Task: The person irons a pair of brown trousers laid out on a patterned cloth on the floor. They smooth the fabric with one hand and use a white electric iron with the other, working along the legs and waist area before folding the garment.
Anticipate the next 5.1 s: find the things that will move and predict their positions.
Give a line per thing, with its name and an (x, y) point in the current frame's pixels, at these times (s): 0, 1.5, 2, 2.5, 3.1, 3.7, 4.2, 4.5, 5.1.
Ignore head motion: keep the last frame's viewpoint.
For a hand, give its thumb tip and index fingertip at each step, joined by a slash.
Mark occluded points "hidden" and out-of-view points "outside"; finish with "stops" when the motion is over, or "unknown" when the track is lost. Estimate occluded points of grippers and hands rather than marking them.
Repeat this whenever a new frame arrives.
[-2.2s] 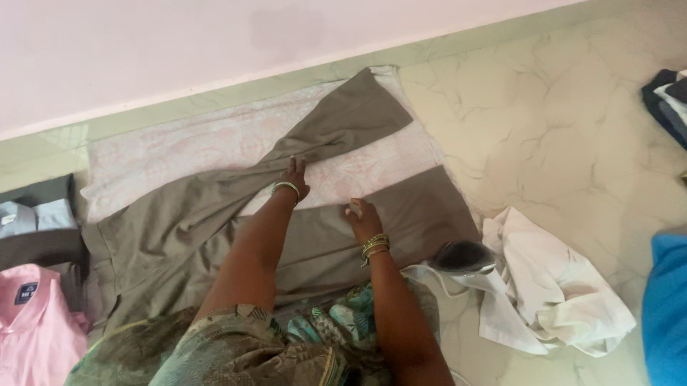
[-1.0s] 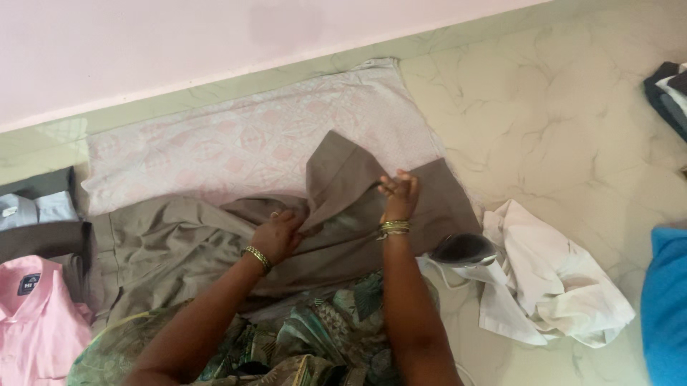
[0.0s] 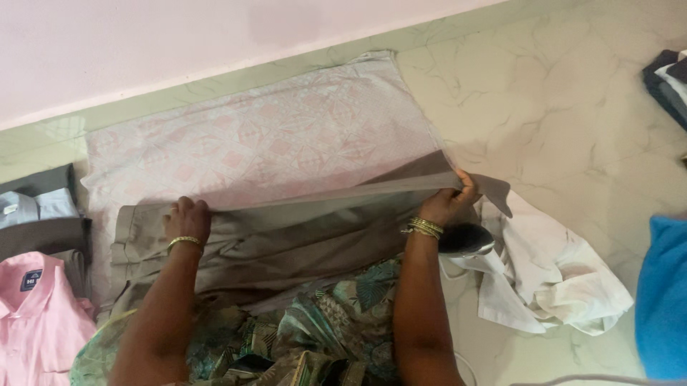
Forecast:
brown trousers: (274, 241) (259, 223) (262, 206) (260, 205) (264, 206) (262, 207) (253, 208) (258, 208) (253, 212)
left hand: (206, 213)/(203, 215) (98, 199)/(94, 197) (136, 206)/(93, 187) (148, 259)/(130, 264) (140, 225)/(109, 224) (120, 219)/(97, 214) (127, 254)/(117, 247) (125, 269)/(120, 260) (115, 304)/(87, 287)
right hand: (456, 182)/(458, 174) (475, 152)/(474, 147) (427, 141)/(432, 130) (400, 176)/(406, 168) (396, 187)/(401, 177) (403, 190)/(407, 182) (396, 195)/(399, 186) (383, 205)/(391, 194) (339, 248)/(343, 241)

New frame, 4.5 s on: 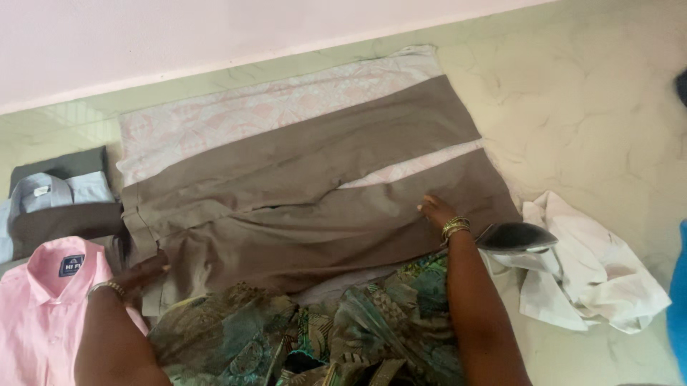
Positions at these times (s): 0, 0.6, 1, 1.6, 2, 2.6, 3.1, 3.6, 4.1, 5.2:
white electric iron: (516, 244) (516, 244) (516, 244) (516, 244) (516, 244) (516, 244) (517, 227) (427, 227) (313, 249) (310, 250)
left hand: (155, 267)/(149, 258) (150, 303)/(120, 286) (142, 320)/(109, 290) outside/(88, 347) (281, 269)/(277, 240) (300, 292)/(295, 284) (299, 297)/(298, 283) (304, 303)/(306, 285) (308, 308)/(309, 286) (287, 293)/(286, 290)
right hand: (417, 205)/(422, 195) (375, 248)/(377, 241) (337, 297)/(354, 288) (343, 293)/(362, 284) (345, 311)/(359, 302) (528, 246)/(546, 236) (524, 235)/(542, 224) (424, 226)/(439, 209) (309, 243)/(318, 231) (511, 208)/(512, 214)

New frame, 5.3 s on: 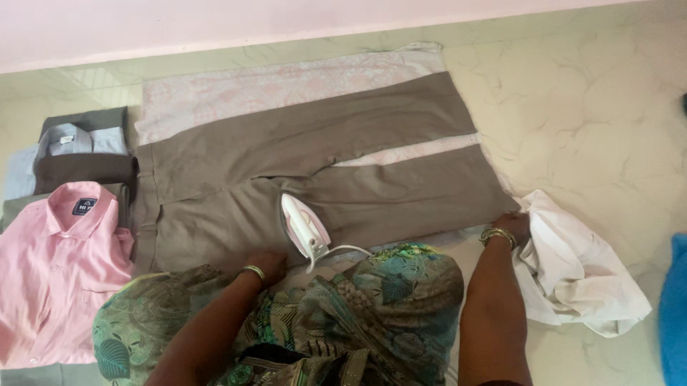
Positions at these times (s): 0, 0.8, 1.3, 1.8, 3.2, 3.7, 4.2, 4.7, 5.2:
white electric iron: (305, 225) (305, 225) (305, 223) (374, 205) (444, 205) (438, 179) (446, 179) (385, 203) (294, 217)
left hand: (282, 267)/(280, 266) (291, 268)/(288, 262) (299, 270)/(298, 257) (297, 270)/(295, 262) (294, 271)/(290, 264) (293, 270)/(290, 261) (292, 270)/(288, 262) (239, 225)/(237, 212) (167, 223)/(168, 217)
right hand: (510, 211)/(513, 215) (416, 202)/(432, 187) (306, 245)/(297, 215) (373, 223)/(373, 193) (461, 214)/(462, 191) (450, 193)/(455, 167) (458, 191)/(464, 165) (405, 210)/(392, 187) (307, 232)/(302, 201)

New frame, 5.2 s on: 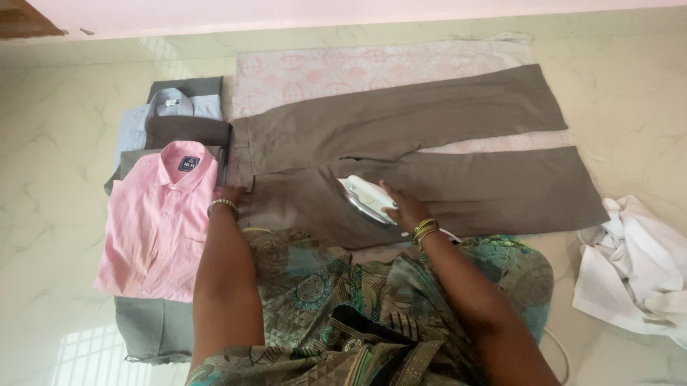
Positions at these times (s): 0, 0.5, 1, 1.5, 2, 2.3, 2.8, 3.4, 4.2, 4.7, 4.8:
white electric iron: (368, 199) (351, 200) (307, 185) (316, 198) (273, 160) (277, 163) (285, 162) (317, 139) (403, 138) (411, 133) (411, 133)
left hand: (248, 193)/(247, 188) (252, 202)/(241, 193) (309, 179)/(301, 190) (320, 206)/(320, 205) (274, 166)/(262, 164) (274, 168)/(264, 162) (283, 163)/(270, 156) (319, 136)/(303, 128) (411, 139)/(395, 131) (376, 166)/(369, 149) (372, 178)/(362, 159)
right hand: (385, 212)/(383, 182) (369, 223)/(370, 198) (319, 209)/(320, 186) (381, 251)/(380, 246) (419, 212)/(418, 209) (423, 223)/(419, 213) (416, 235)/(415, 234) (407, 235)/(405, 235) (405, 236)/(403, 237) (412, 219)/(410, 219) (427, 204)/(425, 203)

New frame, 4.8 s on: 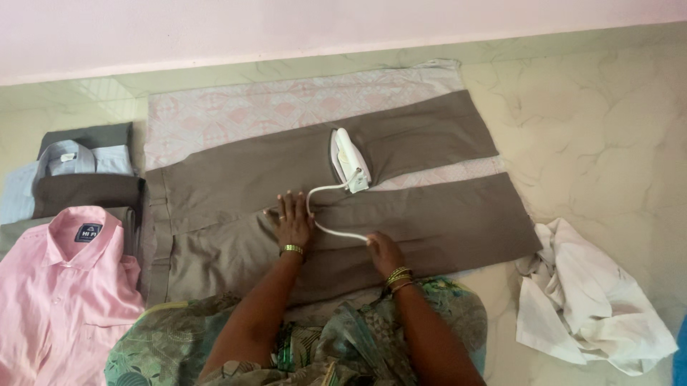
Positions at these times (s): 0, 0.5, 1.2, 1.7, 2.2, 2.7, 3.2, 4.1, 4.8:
white electric iron: (349, 160) (349, 160) (341, 153) (411, 136) (465, 138) (423, 148) (437, 123) (488, 143) (436, 150)
left hand: (311, 214)/(299, 193) (308, 224)/(296, 200) (305, 231)/(298, 209) stops
right hand: (369, 240)/(368, 237) (431, 218)/(439, 211) (343, 166)/(344, 146) (421, 155)/(415, 131) (470, 145)/(479, 136) (441, 163)/(433, 139) (453, 140)/(446, 114) (490, 161)/(501, 135) (457, 165)/(457, 139)

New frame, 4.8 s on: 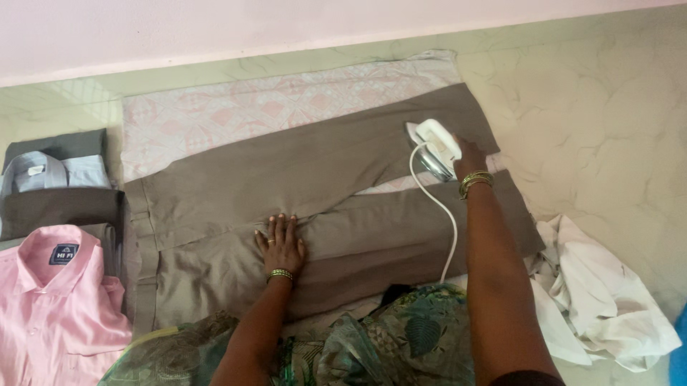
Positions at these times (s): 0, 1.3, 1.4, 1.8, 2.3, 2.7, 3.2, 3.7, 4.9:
white electric iron: (435, 148) (475, 121) (468, 124) (429, 133) (354, 149) (290, 179) (295, 170) (377, 135) (483, 139)
right hand: (457, 163)/(456, 136) (476, 141)/(495, 132) (475, 144)/(492, 131) (441, 151)/(452, 133) (370, 162)/(376, 142) (310, 193)/(311, 170) (314, 186)/(308, 161) (384, 157)/(392, 134) (483, 156)/(503, 136)

